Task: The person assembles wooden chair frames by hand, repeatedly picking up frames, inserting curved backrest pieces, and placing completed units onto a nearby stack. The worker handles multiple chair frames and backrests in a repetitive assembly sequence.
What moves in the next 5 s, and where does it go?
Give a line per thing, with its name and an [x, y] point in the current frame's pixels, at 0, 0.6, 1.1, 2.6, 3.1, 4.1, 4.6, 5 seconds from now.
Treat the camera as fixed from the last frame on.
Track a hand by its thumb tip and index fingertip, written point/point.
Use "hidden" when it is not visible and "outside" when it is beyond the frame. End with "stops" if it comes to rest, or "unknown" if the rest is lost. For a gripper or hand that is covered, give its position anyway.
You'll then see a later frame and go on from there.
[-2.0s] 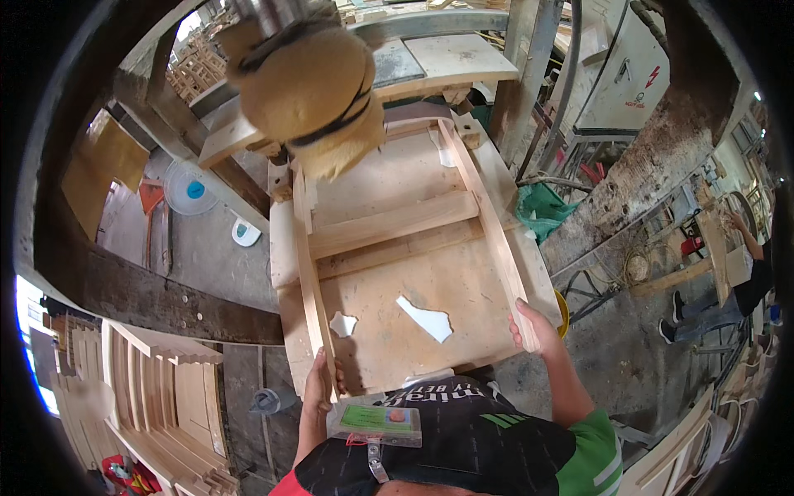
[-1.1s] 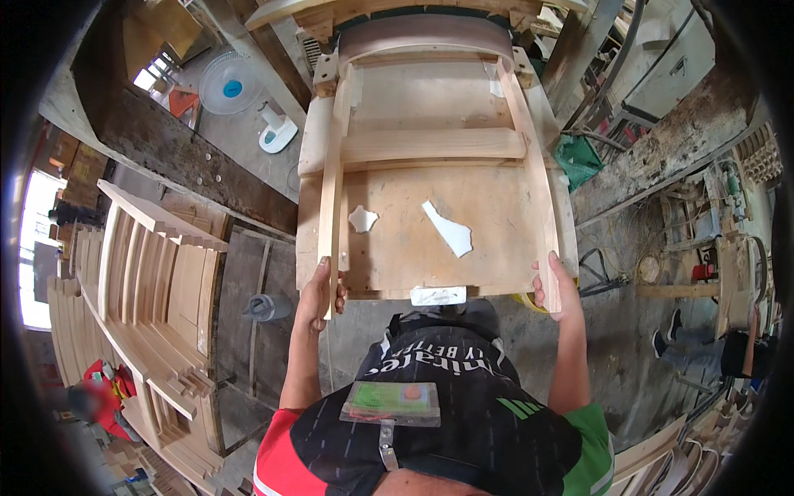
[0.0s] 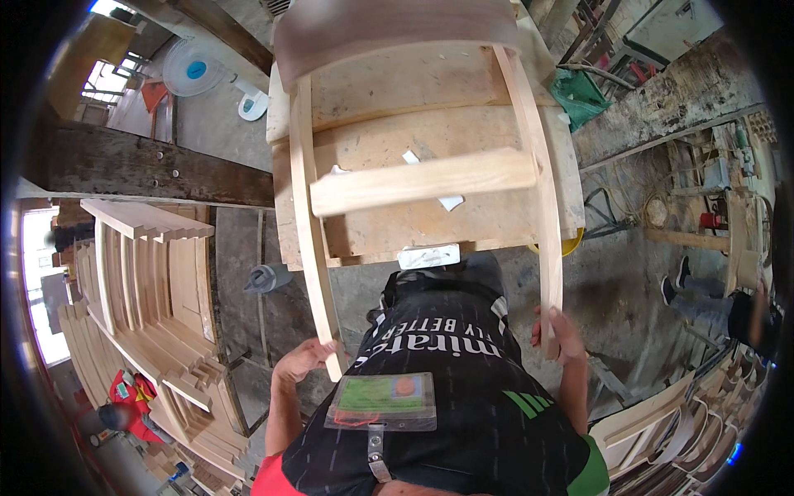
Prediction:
wooden chair frame with curved backrest: [424, 176] [424, 215] [433, 219] [452, 197] [445, 198] [436, 203] [440, 205] [431, 210]
small white torn sheet piece: [339, 171] [345, 177] [410, 198] [356, 148] stops
left hand: [334, 341]/[343, 350] [341, 190]/[337, 172] [403, 206]/[404, 193] [497, 97]/[495, 97] [489, 97]/[485, 94] [479, 75]/[478, 74] [491, 138]/[492, 138] [504, 153]/[507, 152]
right hand: [552, 308]/[536, 313] [546, 280]/[563, 261] [452, 224]/[458, 204] [543, 180]/[555, 175] [534, 182]/[542, 179] [537, 182]/[546, 179] [531, 173]/[543, 162] [524, 166]/[531, 152]

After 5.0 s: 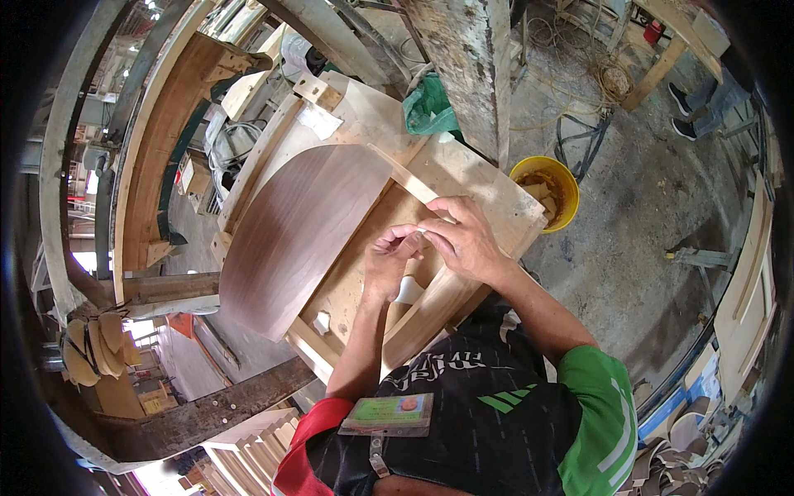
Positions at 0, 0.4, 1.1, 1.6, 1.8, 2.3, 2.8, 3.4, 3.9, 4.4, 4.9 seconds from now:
small white torn sheet piece: [321, 322] [321, 322] [321, 322] [321, 322] [321, 322] [318, 326] [337, 326] [362, 326] [341, 326] [343, 318] [332, 314]
left hand: [416, 236]/[418, 231] [404, 248]/[403, 237] [354, 298]/[356, 288] [340, 308]/[338, 300] [327, 325]/[323, 319] [335, 332]/[317, 326] [361, 303]/[353, 298] [346, 337]/[352, 338] [329, 353]/[330, 352] [335, 330]/[330, 327] [280, 333]/[282, 330]
right hand: [434, 237]/[425, 225] [415, 171]/[416, 168] [379, 149]/[374, 142] [407, 101]/[406, 96] [414, 113]/[415, 113] [408, 265]/[404, 251] [382, 289]/[374, 278] [348, 320]/[353, 317] [326, 308]/[331, 309] [327, 310]/[324, 303] [292, 345]/[281, 346]

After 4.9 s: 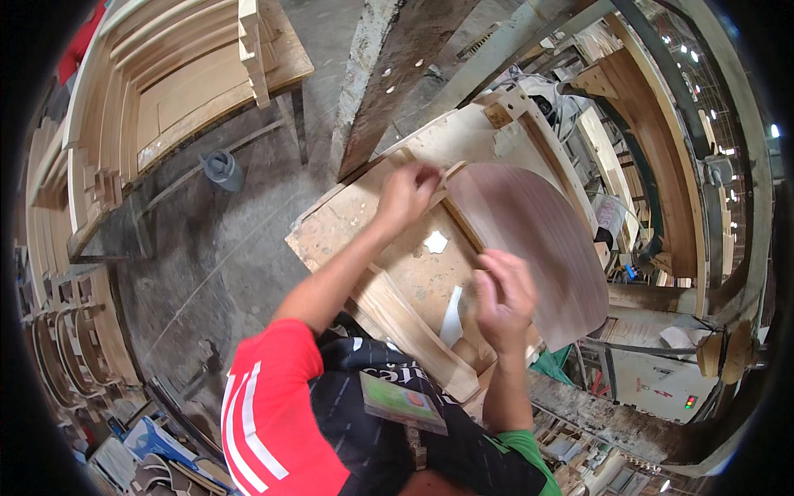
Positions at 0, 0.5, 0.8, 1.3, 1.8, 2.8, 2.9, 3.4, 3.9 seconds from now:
wooden chair frame with curved backrest: [416, 325] [418, 323] [418, 323] [414, 325] [413, 328] [427, 339] [427, 339] [427, 339] [434, 352]
left hand: [439, 178]/[438, 176] [465, 160]/[468, 158] [461, 164]/[468, 161] [455, 174]/[459, 167] [450, 184]/[448, 177] [445, 273]/[451, 272] [449, 290]/[456, 287] [296, 285]/[295, 278] [290, 307]/[285, 313]
right hand: [485, 269]/[490, 255] [520, 239]/[524, 232] [519, 239]/[523, 233] [519, 237]/[523, 230] [522, 236]/[524, 230] [453, 295]/[461, 290] [463, 308]/[467, 305] [548, 362]/[546, 357] [444, 457]/[429, 444]

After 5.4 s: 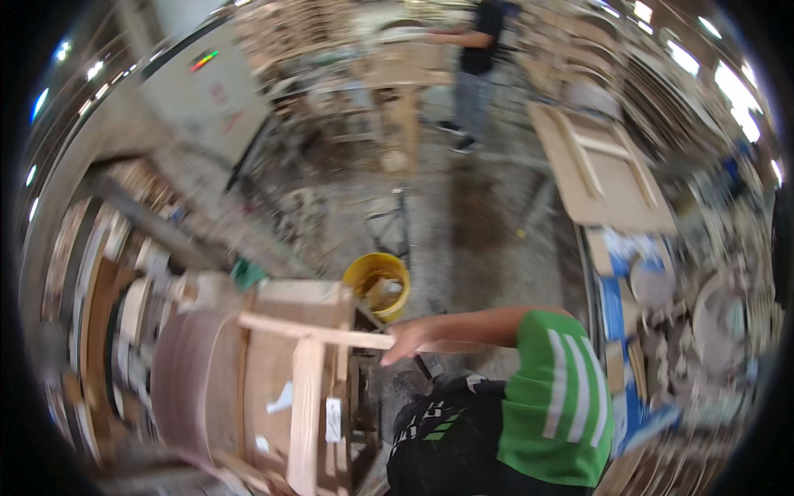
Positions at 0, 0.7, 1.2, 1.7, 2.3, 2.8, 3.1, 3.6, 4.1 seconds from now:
wooden chair frame with curved backrest: [304, 403] [406, 390] [538, 305] [607, 164] [582, 124] [619, 140] [643, 164] [653, 174] [643, 170]
left hand: [261, 448]/[266, 445] [325, 425]/[317, 426] [441, 297]/[409, 282] [608, 176]/[599, 165] [587, 115]/[586, 124] [629, 135]/[622, 144] [651, 166]/[642, 174] [654, 190]/[647, 194] [644, 185]/[638, 185]
right hand: [391, 361]/[401, 350] [489, 353]/[496, 344] [585, 309]/[584, 300] [624, 253]/[626, 249] [697, 218]/[699, 217] [696, 225]/[695, 234] [698, 241]/[696, 250] [682, 223]/[680, 228] [671, 212]/[669, 217]

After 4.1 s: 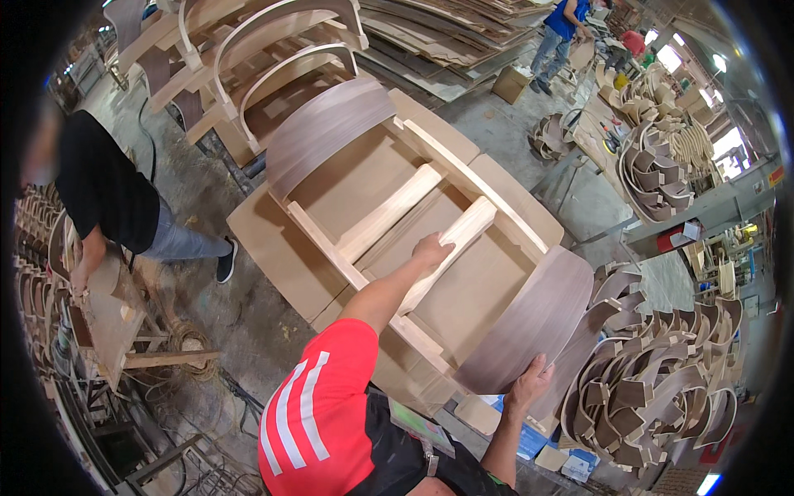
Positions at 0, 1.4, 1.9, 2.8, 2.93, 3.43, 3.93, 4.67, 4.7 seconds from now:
wooden chair frame with curved backrest: [449, 258] [437, 276] [443, 316] stops
left hand: [457, 244]/[444, 231] [326, 392]/[317, 387] outside outside outside outside outside outside outside
right hand: [544, 356]/[539, 351] [533, 333]/[538, 321] [476, 374]/[480, 363] outside outside outside outside outside outside

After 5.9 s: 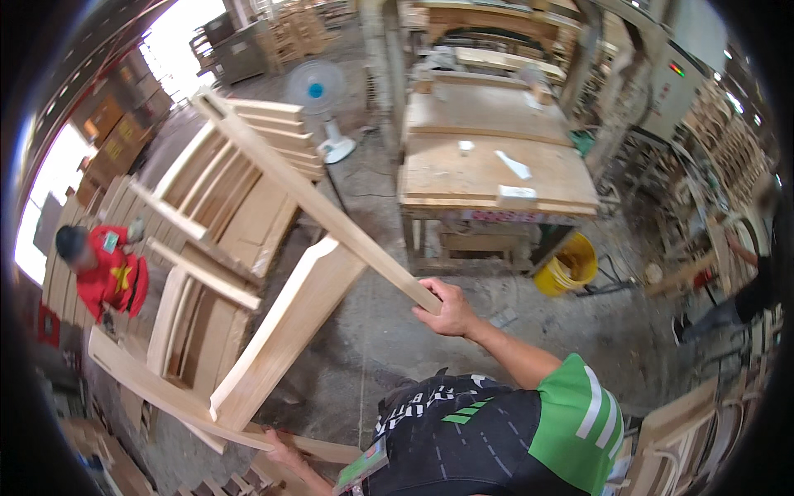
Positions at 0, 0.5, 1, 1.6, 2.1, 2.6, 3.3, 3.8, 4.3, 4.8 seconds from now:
H-shaped wooden chair frame without backrest: [283, 332] [506, 290] [528, 197] [511, 193] [562, 188] [593, 234] stops
curved dark veneer backrest: hidden hidden hidden hidden outside outside hidden [736, 409] [710, 292] [667, 244]
left hand: [269, 425]/[274, 425] [420, 344]/[413, 350] [458, 228]/[447, 230] [454, 218]/[435, 217] [556, 190]/[548, 175] [623, 330]/[627, 328] [613, 308]/[613, 307] [681, 351]/[702, 332] [698, 279]/[692, 278] [653, 205]/[654, 211]
right hand: [417, 309]/[421, 287] [582, 347]/[587, 345] [592, 261]/[594, 265] [571, 256]/[578, 256] [581, 316]/[592, 317] outside unknown

